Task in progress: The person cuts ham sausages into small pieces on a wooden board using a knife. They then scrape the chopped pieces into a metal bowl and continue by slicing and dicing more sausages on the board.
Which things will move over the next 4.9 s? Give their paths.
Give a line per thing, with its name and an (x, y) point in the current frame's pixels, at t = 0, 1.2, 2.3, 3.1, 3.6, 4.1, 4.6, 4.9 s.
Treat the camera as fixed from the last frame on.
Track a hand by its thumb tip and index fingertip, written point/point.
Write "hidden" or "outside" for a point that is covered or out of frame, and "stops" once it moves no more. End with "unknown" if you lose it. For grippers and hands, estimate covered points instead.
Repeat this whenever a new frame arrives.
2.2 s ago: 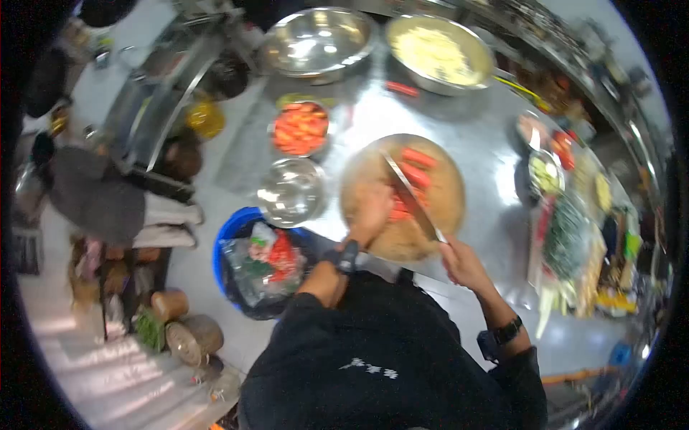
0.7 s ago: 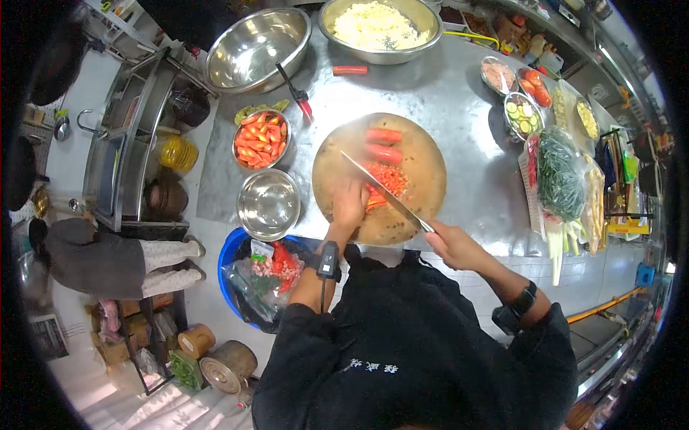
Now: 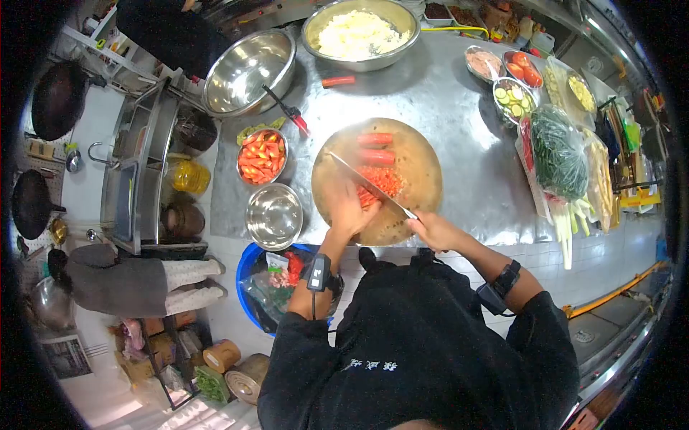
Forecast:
steel cleaver: (370, 185) (367, 188) (367, 195) (363, 191) (364, 190) (373, 192) (370, 198) (367, 204)
left hand: (373, 199)/(349, 177) (360, 195)/(357, 187) (356, 200)/(354, 190) (356, 197)/(354, 189) (364, 208)/(348, 188) (366, 206)/(355, 195) (357, 205)/(356, 198) (357, 204)/(355, 196)
right hand: (409, 222)/(412, 226) (407, 227)/(406, 221) (411, 236)/(409, 228) (402, 230)/(407, 229) (402, 228)/(405, 226) (414, 225)/(416, 226) (411, 236)/(409, 226) (413, 241)/(413, 231)

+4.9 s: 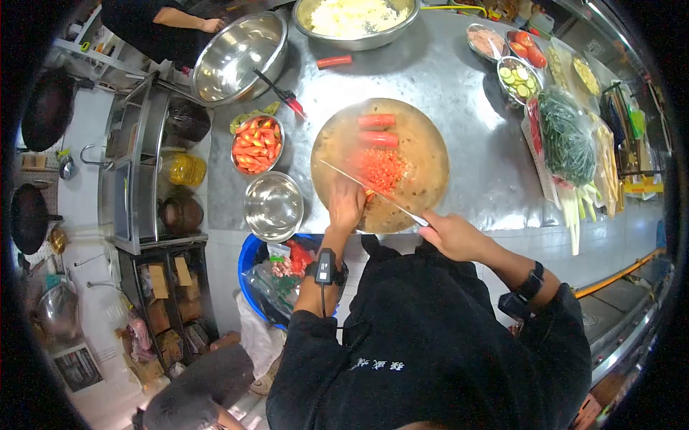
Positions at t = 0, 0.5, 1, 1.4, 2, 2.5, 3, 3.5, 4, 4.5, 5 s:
left hand: (360, 190)/(358, 182) (359, 189)/(357, 183) (358, 189)/(356, 184) (345, 182)/(339, 179) (355, 189)/(354, 185) (354, 191)/(353, 187) (356, 196)/(354, 191) (362, 212)/(360, 203) (363, 197)/(351, 188) (360, 201)/(358, 196) (360, 201)/(360, 195)
right hand: (423, 230)/(421, 218) (422, 225)/(422, 220) (419, 224)/(415, 214) (411, 218)/(414, 217) (418, 228)/(418, 218) (418, 225)/(420, 220) (415, 222)/(414, 215) (411, 222)/(408, 212) (422, 222)/(418, 213) (415, 231)/(414, 219) (413, 233)/(416, 222)

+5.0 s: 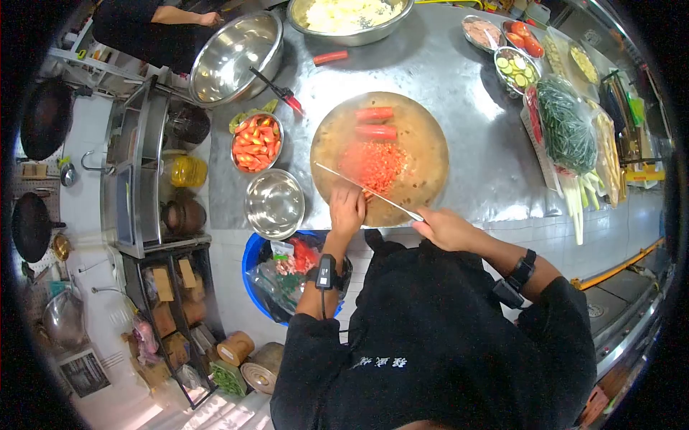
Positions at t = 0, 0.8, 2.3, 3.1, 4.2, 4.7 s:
steel cleaver: (368, 190) (380, 195) (369, 190) (379, 205) (370, 189) (376, 199)

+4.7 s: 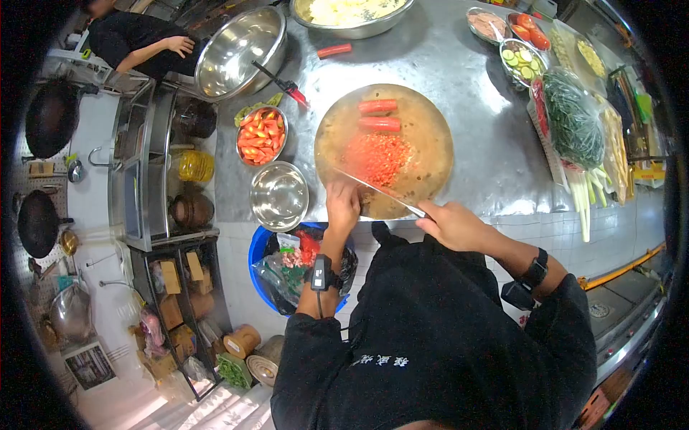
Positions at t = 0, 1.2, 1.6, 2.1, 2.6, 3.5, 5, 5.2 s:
left hand: (355, 189)/(355, 184) (352, 191)/(344, 184) (351, 188)/(345, 185) (348, 189)/(347, 186) (349, 192)/(347, 192) (348, 192)/(347, 188) (342, 196)/(342, 194) (344, 188)/(342, 180)
right hand: (419, 226)/(421, 212) (420, 217)/(421, 208) (422, 225)/(423, 213) (418, 228)/(420, 215) (417, 227)/(417, 214) (420, 230)/(419, 215) (420, 231)/(421, 222) (433, 224)/(436, 219)

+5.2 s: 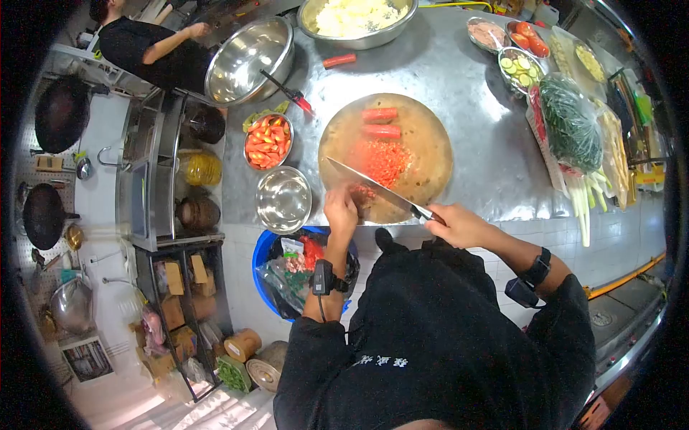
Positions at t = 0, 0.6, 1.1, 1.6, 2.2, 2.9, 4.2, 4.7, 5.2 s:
steel cleaver: (377, 189) (396, 184) (424, 182) (445, 180) (422, 185) (391, 201) (315, 235) (395, 192) (430, 190)
pile of diced ham sausage: (380, 162) (380, 162) (380, 162) (378, 167) (377, 167) (375, 162) (270, 192) (281, 198) (281, 198)
left hand: (346, 192)/(344, 184) (423, 209)/(414, 157) (414, 207)/(403, 160) (380, 191)/(352, 162) (392, 192)/(357, 157) (387, 181)/(364, 158) (281, 183)/(262, 185) (289, 190)/(279, 184) (373, 160)/(367, 143)
right hand: (429, 226)/(432, 222) (450, 206)/(446, 200) (477, 205)/(473, 201) (489, 231)/(489, 222) (428, 231)/(429, 239) (387, 249)/(392, 253) (343, 270)/(355, 272) (422, 249)/(430, 247) (438, 244)/(443, 249)

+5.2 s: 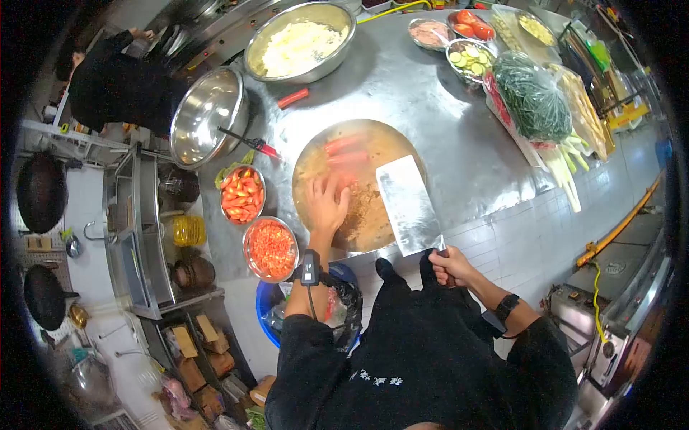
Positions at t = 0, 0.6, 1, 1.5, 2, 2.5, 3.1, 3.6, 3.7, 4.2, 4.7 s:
steel cleaver: (409, 206) (378, 201) (370, 202) (364, 206) (349, 225) (303, 267) (363, 209) (389, 209) (390, 209) (393, 208) (352, 215)
left hand: (346, 191)/(336, 176) (356, 182)/(345, 162) (335, 187)/(315, 173) (348, 185)/(338, 172) (331, 196)/(314, 184) (254, 240)/(246, 237) (275, 231)/(271, 227) (299, 196)/(299, 191) (297, 196)/(298, 193) (296, 199)/(293, 199) (286, 234)/(283, 230)
right hand: (430, 256)/(437, 259) (382, 253)/(388, 257) (377, 254)/(385, 255) (369, 255)/(376, 257) (363, 265)/(373, 266) (350, 301)/(359, 295) (402, 265)/(410, 259) (422, 269)/(432, 267) (423, 269)/(434, 266) (424, 268)/(434, 266) (392, 271)/(400, 263)

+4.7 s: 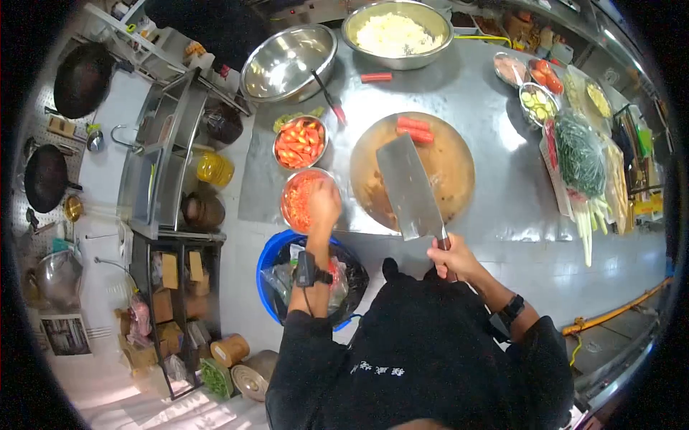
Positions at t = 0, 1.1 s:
left hand: (335, 190)/(333, 186) (336, 169)/(335, 165)

